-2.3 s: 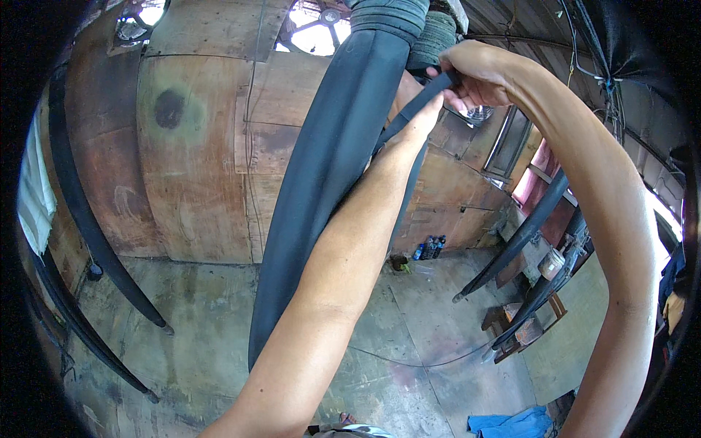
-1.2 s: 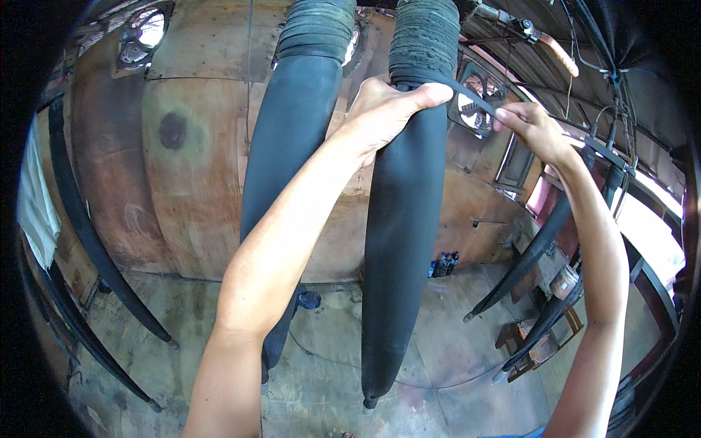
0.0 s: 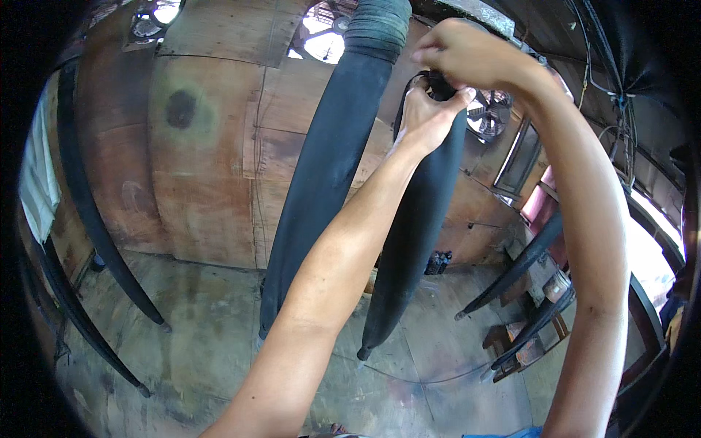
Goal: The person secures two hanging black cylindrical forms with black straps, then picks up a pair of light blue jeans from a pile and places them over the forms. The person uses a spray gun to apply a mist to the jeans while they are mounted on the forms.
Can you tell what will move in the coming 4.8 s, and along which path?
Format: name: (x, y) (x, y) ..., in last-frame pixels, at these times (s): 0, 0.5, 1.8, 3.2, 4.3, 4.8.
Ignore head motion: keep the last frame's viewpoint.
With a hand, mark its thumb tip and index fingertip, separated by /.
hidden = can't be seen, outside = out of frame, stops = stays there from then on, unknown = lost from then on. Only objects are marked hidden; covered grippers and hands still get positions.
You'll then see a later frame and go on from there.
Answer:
black rubber leg form: (418, 219) (430, 234) (398, 221) (418, 209) (440, 218) (429, 227)
black rubber strap: (422, 74) (416, 96) (480, 98) (457, 77) (470, 86) (444, 89)
left hand: (472, 96)/(448, 85) (482, 110)/(448, 101) (456, 97)/(416, 77) (425, 57)/(456, 94) (477, 83)/(468, 80) (480, 90)/(451, 70)
right hand: (424, 57)/(422, 57) (417, 86)/(444, 97) (541, 137)/(543, 166) (482, 107)/(476, 109) (447, 46)/(459, 48) (437, 69)/(433, 54)

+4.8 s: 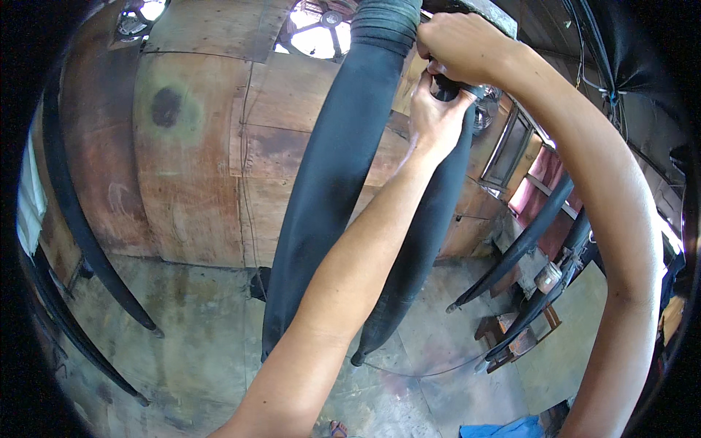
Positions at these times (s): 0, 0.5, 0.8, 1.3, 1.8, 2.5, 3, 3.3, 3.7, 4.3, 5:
black rubber leg form: (427, 224) (408, 223) (405, 213) (413, 208) (415, 207) (402, 211) (408, 211) (406, 208) (399, 209) (387, 212) (416, 197)
black rubber strap: (447, 85) (461, 82) (458, 85) (475, 92) (483, 90) (470, 88) (465, 90) stops
left hand: (480, 87)/(450, 66) (471, 90)/(436, 71) (473, 88)/(428, 68) (466, 83)/(432, 69) (471, 80)/(442, 70) (456, 78)/(435, 70) (444, 75)/(443, 70) (452, 66)/(439, 67) (454, 79)/(420, 54) (463, 114)/(436, 98) outside
right hand: (437, 65)/(433, 50) (487, 77)/(496, 81) (476, 89)/(482, 105) (469, 102)/(484, 98) (493, 85)/(498, 84) (483, 91)/(488, 87) (482, 104)/(483, 95) (491, 106)/(487, 102) (473, 124)/(465, 116) (436, 160)/(415, 143) (425, 254)/(454, 229)

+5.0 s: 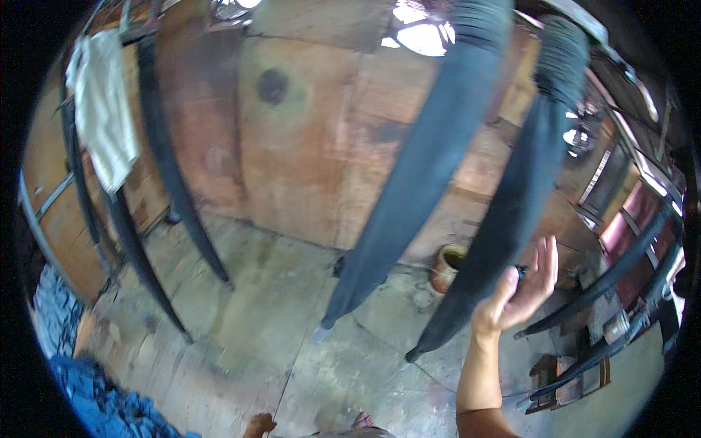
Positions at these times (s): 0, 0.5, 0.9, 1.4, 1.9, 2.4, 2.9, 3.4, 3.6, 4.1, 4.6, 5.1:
black rubber leg form: (513, 208) (416, 296) stops
black rubber strap: hidden (112, 290) (112, 290) (112, 290) (112, 290) (112, 290) (116, 292) (91, 273) (82, 262) (73, 242) (95, 277) (140, 345)
left hand: (280, 424)/(270, 418) outside outside (173, 424)/(178, 428) (96, 380)/(100, 386) (113, 310)/(114, 324) (118, 303)/(117, 322) (114, 309)/(118, 323) (108, 323)/(113, 331) (78, 257)/(81, 256) (102, 291)/(105, 295) (152, 350)/(159, 354)
right hand: (508, 266)/(541, 247) (295, 372)/(295, 369) (225, 353)/(231, 352) (127, 314)/(130, 316) (138, 321)/(140, 324) (119, 308)/(122, 308) (126, 308)/(128, 307) (101, 293)/(102, 292) (94, 274)/(95, 275) (79, 243)/(81, 243) (114, 299)/(122, 304) (159, 360)/(161, 358)

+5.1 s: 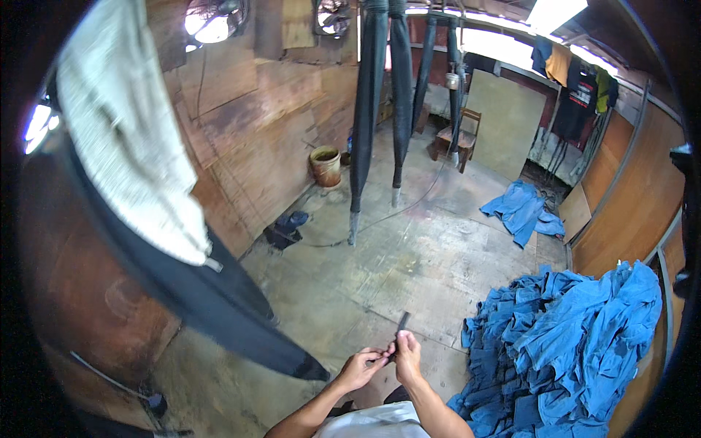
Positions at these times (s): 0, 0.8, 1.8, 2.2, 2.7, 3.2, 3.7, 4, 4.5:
black rubber leg form: (367, 104) (367, 104) (360, 81) (367, 82) (374, 85) (384, 88) (394, 79) (391, 81) (386, 81)
black rubber strap: (396, 337) (481, 173) (427, 107) (434, 85) (428, 56) (429, 57) (427, 58) (426, 62) (431, 58)
left hand: (384, 360)/(384, 356) (378, 64)/(356, 59) (384, 16)/(369, 22) (398, 21)/(374, 18) (395, 19)/(380, 17) (388, 19)/(386, 24) (390, 11)/(393, 17) stops
right hand: (400, 332)/(395, 336) (462, 164)/(460, 168) (404, 85)/(400, 85) (407, 50)/(403, 54) (407, 10)/(402, 14) (407, 9)/(405, 14) (400, 12)/(401, 16) (399, 13)/(400, 17) (411, 15)/(416, 23)

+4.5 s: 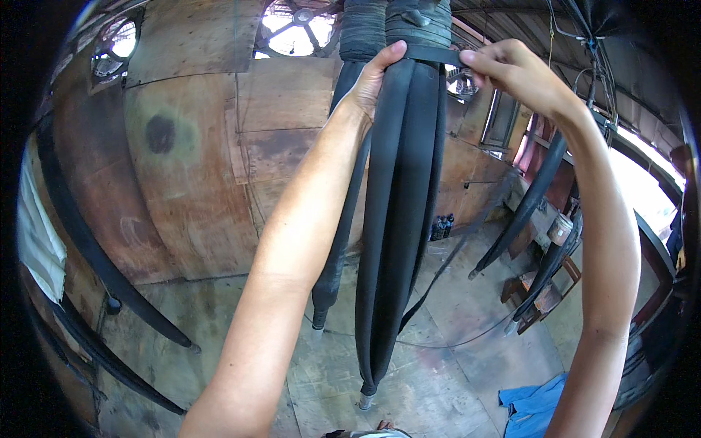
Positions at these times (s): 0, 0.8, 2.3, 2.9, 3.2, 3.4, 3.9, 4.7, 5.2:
black rubber leg form: (399, 208) (418, 173) (409, 185) (421, 191) (408, 196) (397, 196) (395, 196) (413, 192) (415, 187)
black rubber strap: (482, 208) (455, 56) (439, 56) (372, 118) (372, 105) (373, 100) (412, 111) (465, 140) (426, 124)
left hand: (396, 42)/(436, 67) (403, 45)/(431, 58) (428, 61)/(426, 73) (435, 71)/(405, 57) (427, 72)/(404, 47) (416, 63)/(378, 45) (420, 64)/(388, 58) (437, 71)/(419, 72) (431, 73)/(413, 78)
right hand: (458, 60)/(481, 89) (484, 54)/(495, 74) (446, 51)/(450, 67) (380, 72)/(383, 63) (373, 62)/(385, 61) (382, 59)/(390, 45) (407, 38)/(399, 48) (545, 97)/(556, 124) (462, 77)/(461, 88)

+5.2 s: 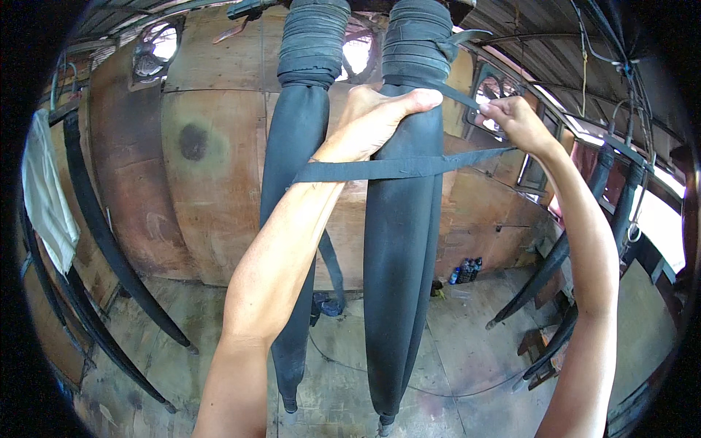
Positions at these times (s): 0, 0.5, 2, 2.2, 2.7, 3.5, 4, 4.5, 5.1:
black rubber leg form: (402, 241) (384, 231) (399, 252) (394, 253) (412, 249) (405, 261) (410, 268) (423, 261) (383, 246)
black rubber strap: (438, 164) (381, 171) (449, 169) (354, 110) (359, 101) (448, 142) (480, 185) (464, 171) (412, 219)
left hand: (430, 102)/(417, 109) (378, 62)/(407, 95) (425, 88)/(429, 107) (429, 93)/(428, 102) (439, 109)/(428, 97) (437, 101)/(408, 85) (442, 112)/(428, 121) (434, 103)/(434, 116) (371, 214)/(338, 164)
right hand: (481, 109)/(481, 122) (384, 101)/(371, 92) (478, 224)/(485, 241) (432, 81)/(432, 94) (362, 88)/(392, 93) (441, 60)/(442, 89) (571, 115)/(583, 158) (527, 110)/(526, 124) (421, 102)/(427, 109)

